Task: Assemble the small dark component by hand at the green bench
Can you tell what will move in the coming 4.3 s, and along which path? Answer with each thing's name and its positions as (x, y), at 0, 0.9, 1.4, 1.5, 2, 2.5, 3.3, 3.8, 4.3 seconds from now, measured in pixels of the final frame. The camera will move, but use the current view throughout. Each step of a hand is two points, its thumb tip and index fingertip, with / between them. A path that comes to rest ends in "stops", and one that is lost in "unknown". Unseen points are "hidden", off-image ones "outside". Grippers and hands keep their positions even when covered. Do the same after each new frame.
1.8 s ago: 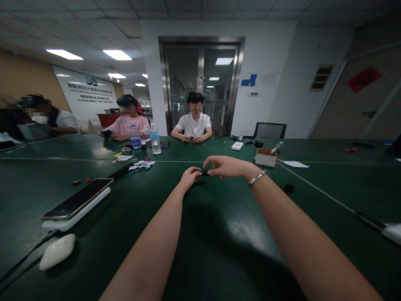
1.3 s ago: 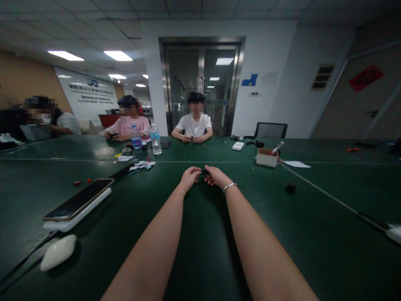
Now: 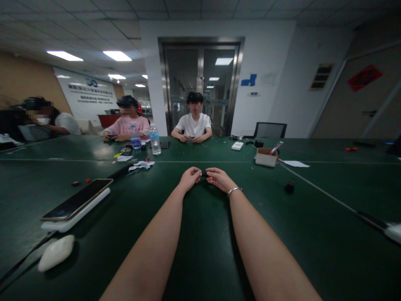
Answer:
left hand: (202, 172)/(201, 172) (202, 174)/(201, 173) (201, 172)/(201, 172) (201, 173)/(201, 172) (200, 173)/(201, 175) (200, 170)/(199, 179) (202, 173)/(202, 176) (201, 170)/(199, 180) (200, 168)/(199, 180)

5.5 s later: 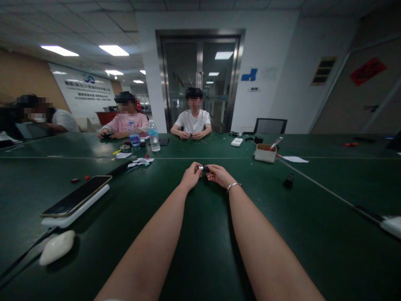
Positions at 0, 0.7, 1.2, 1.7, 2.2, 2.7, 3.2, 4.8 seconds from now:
left hand: (201, 169)/(202, 167) (201, 169)/(201, 170) (201, 169)/(201, 172) (201, 169)/(201, 173) (201, 167)/(200, 176) (201, 169)/(201, 173) (202, 171)/(202, 170) (200, 168)/(202, 168)

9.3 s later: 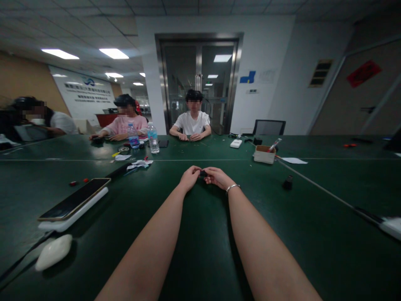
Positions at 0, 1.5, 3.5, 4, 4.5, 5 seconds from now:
right hand: (204, 170)/(203, 171) (203, 173)/(205, 162) (204, 168)/(203, 169) stops

